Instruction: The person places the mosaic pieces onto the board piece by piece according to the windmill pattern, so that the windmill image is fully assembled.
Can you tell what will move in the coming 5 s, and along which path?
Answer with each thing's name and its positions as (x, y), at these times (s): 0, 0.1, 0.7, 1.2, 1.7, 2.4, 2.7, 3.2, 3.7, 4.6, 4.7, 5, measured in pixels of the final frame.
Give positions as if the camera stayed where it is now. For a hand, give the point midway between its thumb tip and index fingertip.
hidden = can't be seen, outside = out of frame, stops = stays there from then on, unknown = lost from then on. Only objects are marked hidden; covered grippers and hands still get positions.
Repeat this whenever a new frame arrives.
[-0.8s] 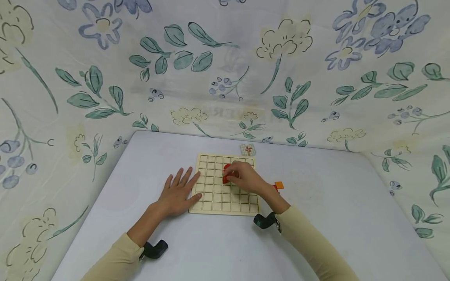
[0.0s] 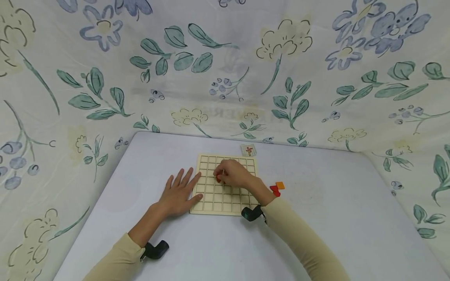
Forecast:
red quarter-circle piece: (274, 188) (274, 188) (274, 188) (274, 188) (274, 188) (274, 188) (274, 188) (274, 188) (274, 187) (284, 193) stops
right hand: (211, 176) (211, 175) (211, 180) (214, 179) (227, 180) (249, 183) (258, 184) (271, 188) (272, 189) (277, 195) stops

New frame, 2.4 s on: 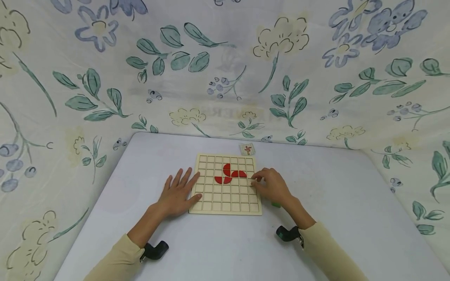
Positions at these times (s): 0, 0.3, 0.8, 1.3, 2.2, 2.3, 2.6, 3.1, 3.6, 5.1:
red quarter-circle piece: (273, 187) (273, 187) (273, 187) (273, 186) (283, 191) (283, 192) (283, 191) (277, 190) (280, 188) (261, 180)
right hand: (247, 182) (256, 183) (270, 186) (271, 188) (276, 194) (276, 194) (277, 195) (272, 193) (272, 193) (256, 181)

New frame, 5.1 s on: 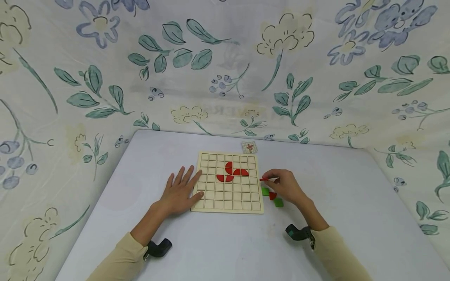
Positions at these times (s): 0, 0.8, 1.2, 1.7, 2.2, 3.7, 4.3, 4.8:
red quarter-circle piece: (264, 179) (253, 174) (250, 173) (243, 176) (238, 179) hidden (237, 180) (237, 180)
right hand: (259, 180) (246, 175) (244, 174) (236, 178) (232, 179) (222, 181) (233, 183) (241, 186)

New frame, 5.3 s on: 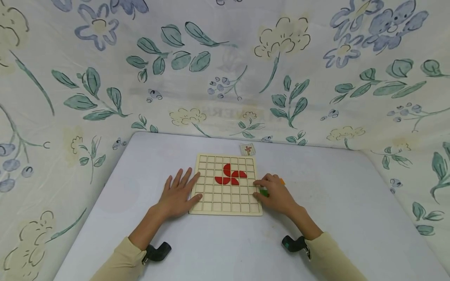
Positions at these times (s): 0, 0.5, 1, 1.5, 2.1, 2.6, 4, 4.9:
red quarter-circle piece: hidden (271, 195) (271, 194) (272, 193) (263, 188) (251, 187) (235, 189) (235, 189)
right hand: (249, 190) (262, 195) (266, 195) (267, 196) (259, 187) (245, 188) (230, 190) (242, 190)

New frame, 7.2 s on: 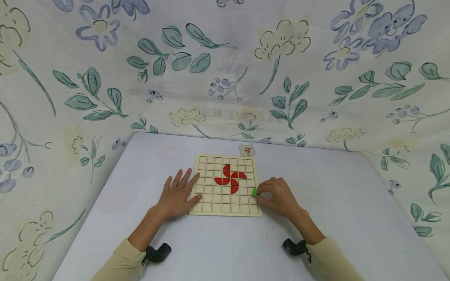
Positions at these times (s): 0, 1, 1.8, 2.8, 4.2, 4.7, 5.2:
green square piece: (255, 192) (227, 188) stops
right hand: (252, 196) (223, 191) (219, 191) (228, 193) (259, 189) (268, 185) (273, 187)

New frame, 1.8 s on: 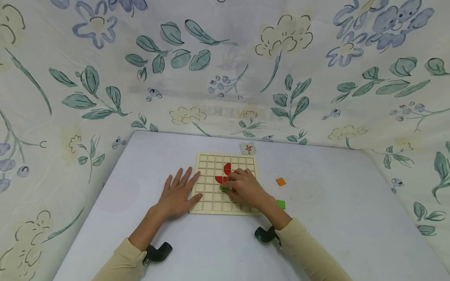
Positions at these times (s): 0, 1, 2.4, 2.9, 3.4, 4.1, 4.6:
orange square piece: (281, 181) (281, 181) hidden hidden (282, 183) (280, 183) (257, 185)
right hand: (220, 190) (229, 192) (260, 188) (269, 184) (274, 186) (273, 184) (249, 187)

